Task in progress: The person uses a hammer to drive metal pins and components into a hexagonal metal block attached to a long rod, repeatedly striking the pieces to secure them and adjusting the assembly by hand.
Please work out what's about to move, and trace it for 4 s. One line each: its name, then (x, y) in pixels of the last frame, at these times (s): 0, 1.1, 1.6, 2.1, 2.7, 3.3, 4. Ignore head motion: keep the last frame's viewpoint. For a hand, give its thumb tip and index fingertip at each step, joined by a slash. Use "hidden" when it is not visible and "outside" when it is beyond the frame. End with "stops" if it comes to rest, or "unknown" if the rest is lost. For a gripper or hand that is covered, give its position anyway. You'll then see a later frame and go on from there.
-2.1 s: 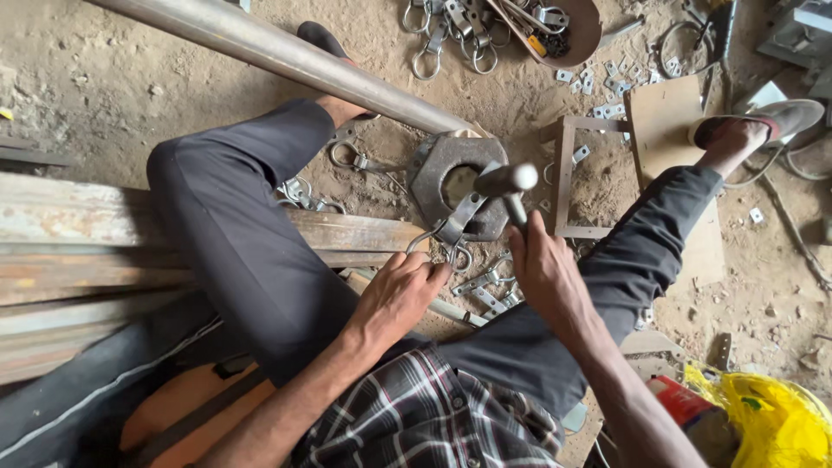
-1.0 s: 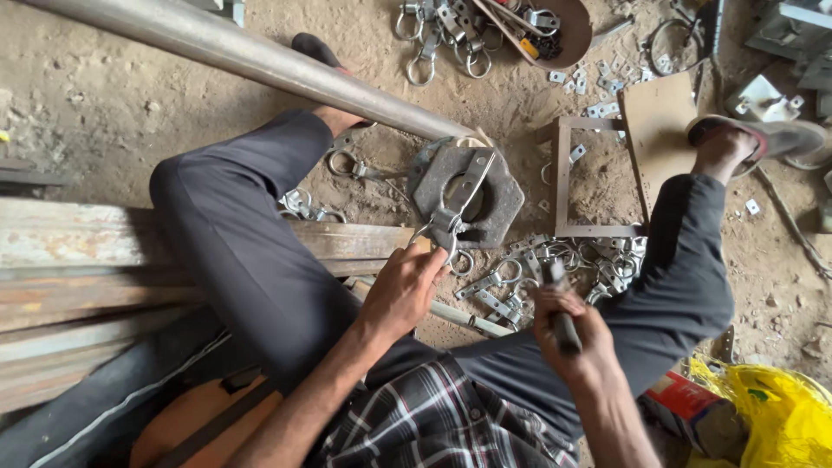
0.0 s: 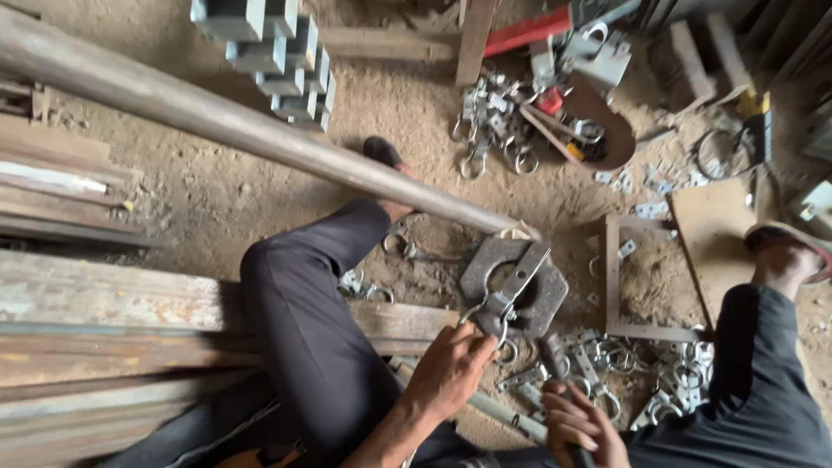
hammer: (559, 374) (577, 399) (555, 299) (572, 290) (623, 326) (652, 342) (667, 340)
metal strap with ring: (499, 302) (505, 299) (502, 292) (501, 295) (513, 282) stops
left hand: (491, 355)/(490, 351) (453, 299)/(463, 313) (454, 283)/(461, 300) (455, 286)/(462, 302) (454, 297)/(446, 285) (437, 419)/(438, 414) (523, 302)/(518, 281)
right hand: (575, 388)/(569, 391) (585, 406)/(569, 424) (555, 329)/(573, 314) (578, 326)/(580, 318) (618, 349)/(607, 361) (651, 353)/(630, 360) (664, 353)/(641, 356)

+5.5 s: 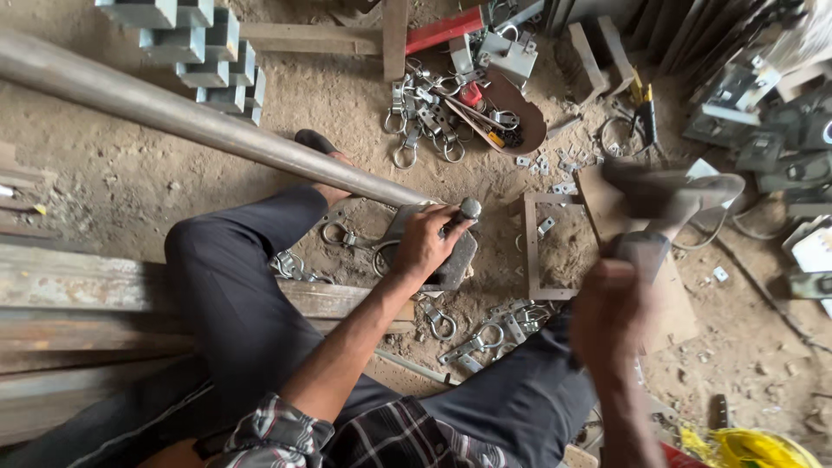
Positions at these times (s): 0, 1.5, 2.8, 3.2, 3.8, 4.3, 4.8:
hammer: (642, 224) (566, 304) (558, 319) (576, 325) (549, 307) (762, 321) (558, 326)
steel punch: (462, 216) (463, 213) (455, 218) (442, 214) (470, 210) (471, 215) (448, 195)
left hand: (469, 224)/(464, 218) (475, 221)/(471, 212) (468, 234)/(468, 224) (466, 224)/(468, 212) (477, 221)/(471, 210) (470, 226)/(470, 210) (459, 208)/(459, 203)
right hand: (602, 266)/(597, 278) (564, 327)/(544, 338) (555, 343)/(533, 356) (579, 350)/(550, 361) (549, 334)/(532, 352) (544, 267)/(550, 268) (561, 351)/(534, 363)

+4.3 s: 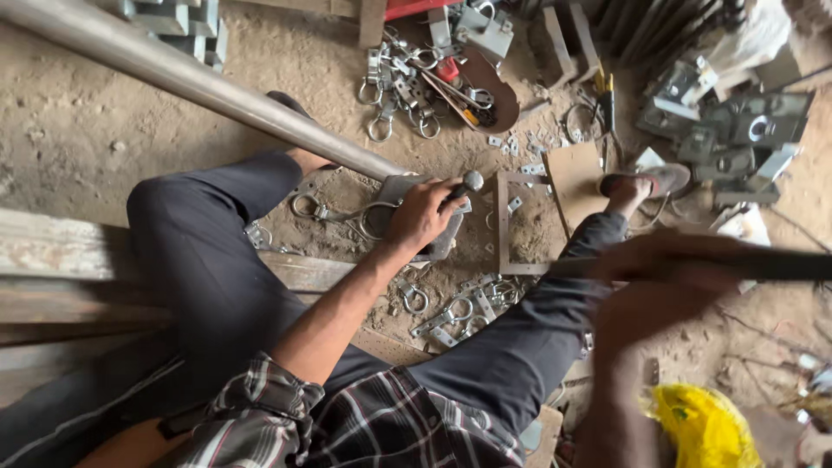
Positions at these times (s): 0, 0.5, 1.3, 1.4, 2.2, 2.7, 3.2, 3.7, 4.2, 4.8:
hammer: (741, 265) (552, 289) (552, 286) (537, 281) (524, 250) (561, 303) (534, 281) (681, 277) (550, 286) (559, 286)
steel punch: (464, 187) (441, 168) (456, 189) (461, 188) (444, 189) (435, 187) (451, 200) (441, 200) (422, 199) hidden
left hand: (464, 198)/(463, 183) (453, 180)/(451, 177) (469, 199)/(463, 190) (468, 200)/(461, 190) (456, 199)/(452, 189) (455, 195)/(451, 186) (461, 209)/(457, 195) (447, 211)/(446, 197) (443, 212)/(442, 208) (375, 337)/(372, 347)
right hand: (544, 230)/(547, 232) (556, 311)/(530, 325) (554, 310)/(533, 321) (537, 308)/(523, 324) (528, 283)/(520, 295) (561, 326)/(538, 338) (530, 310)/(525, 324) (597, 264)/(565, 270) (546, 319)/(531, 337) (560, 313)/(542, 329)

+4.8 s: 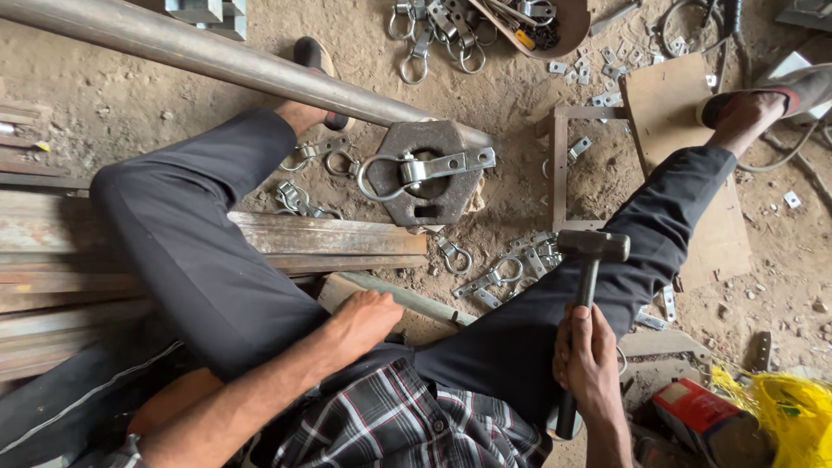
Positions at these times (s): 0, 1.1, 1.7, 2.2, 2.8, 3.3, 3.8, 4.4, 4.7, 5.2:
hammer: (588, 273) (508, 180) (464, 198) (507, 163) (577, 194) (502, 169) (481, 181) (479, 175) (501, 187) (430, 201)
metal strap with ring: (419, 170) (413, 192) (409, 193) (409, 196) (413, 196) (405, 208) (405, 203) (399, 200) (405, 205) (414, 219)
left hand: (386, 308)/(383, 318) (344, 194)/(362, 205) (341, 194)/(360, 204) (353, 204)/(369, 205) (347, 235)/(372, 222) (335, 246)/(361, 238) (331, 243)/(356, 233) (338, 242)/(353, 238) (343, 239)/(355, 233) (372, 261)/(373, 255)
right hand: (584, 306)/(562, 320) (478, 240)/(492, 215) (447, 240)/(465, 219) (503, 223)/(494, 240) (549, 254)/(547, 258) (502, 222)/(499, 236) (480, 226)/(479, 243) (485, 222)/(484, 238) (499, 233)/(499, 255) (448, 250)/(444, 204)

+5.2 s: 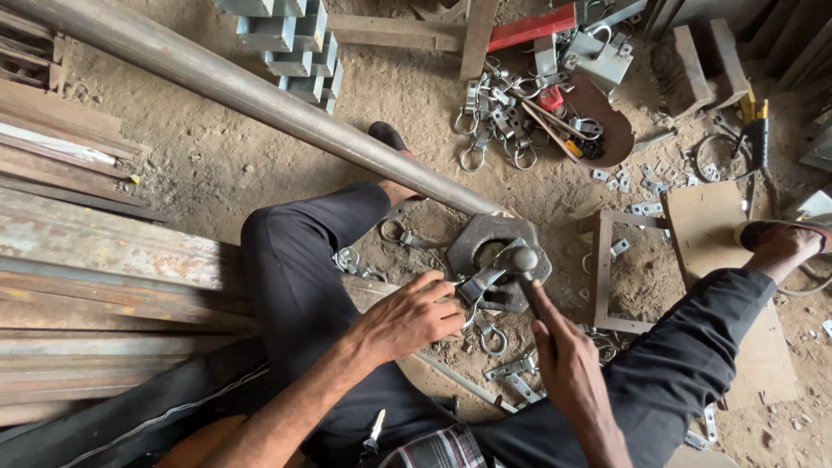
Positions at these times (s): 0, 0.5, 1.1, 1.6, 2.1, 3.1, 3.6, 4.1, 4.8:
hammer: (524, 276) (530, 277) (540, 280) (538, 273) (533, 277) (534, 269) (541, 263) (518, 273) (548, 276)
metal strap with ring: (476, 286) (484, 279) (481, 273) (486, 273) (484, 269) (484, 272) (474, 271) stops
left hand: (452, 322)/(453, 317) (452, 309)/(457, 308) (448, 307)/(468, 293) (446, 299)/(462, 298) (451, 300)/(468, 294) (449, 299)/(465, 297) (443, 295)/(460, 294) (448, 294)/(462, 290) (441, 292)/(456, 288)
right hand: (536, 323)/(538, 280) (535, 324)/(543, 279) (551, 328)/(552, 285) (547, 321)/(551, 277) (546, 326)/(546, 282) (544, 316)/(541, 277) (552, 313)/(552, 271) (534, 320)/(534, 277) (553, 326)/(565, 279)

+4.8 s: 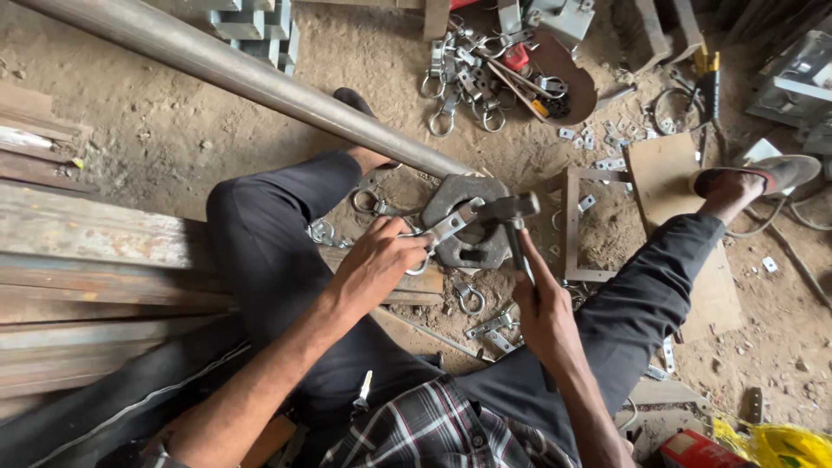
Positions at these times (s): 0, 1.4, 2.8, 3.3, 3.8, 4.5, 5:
hammer: (514, 229) (560, 230) (583, 217) (593, 208) (568, 204) (547, 223) (548, 232)
left hand: (410, 254)/(424, 249) (433, 240)/(426, 244) (423, 232)/(414, 239) (427, 239)/(423, 244) (427, 238)/(424, 246) (429, 236)/(428, 244) (384, 222)/(403, 248)
right hand: (521, 277)/(530, 230) (560, 274)/(576, 233) (572, 255)/(577, 240) (577, 255)/(583, 261) (561, 245)/(572, 250) (528, 256)/(542, 236) (550, 265)/(538, 281)

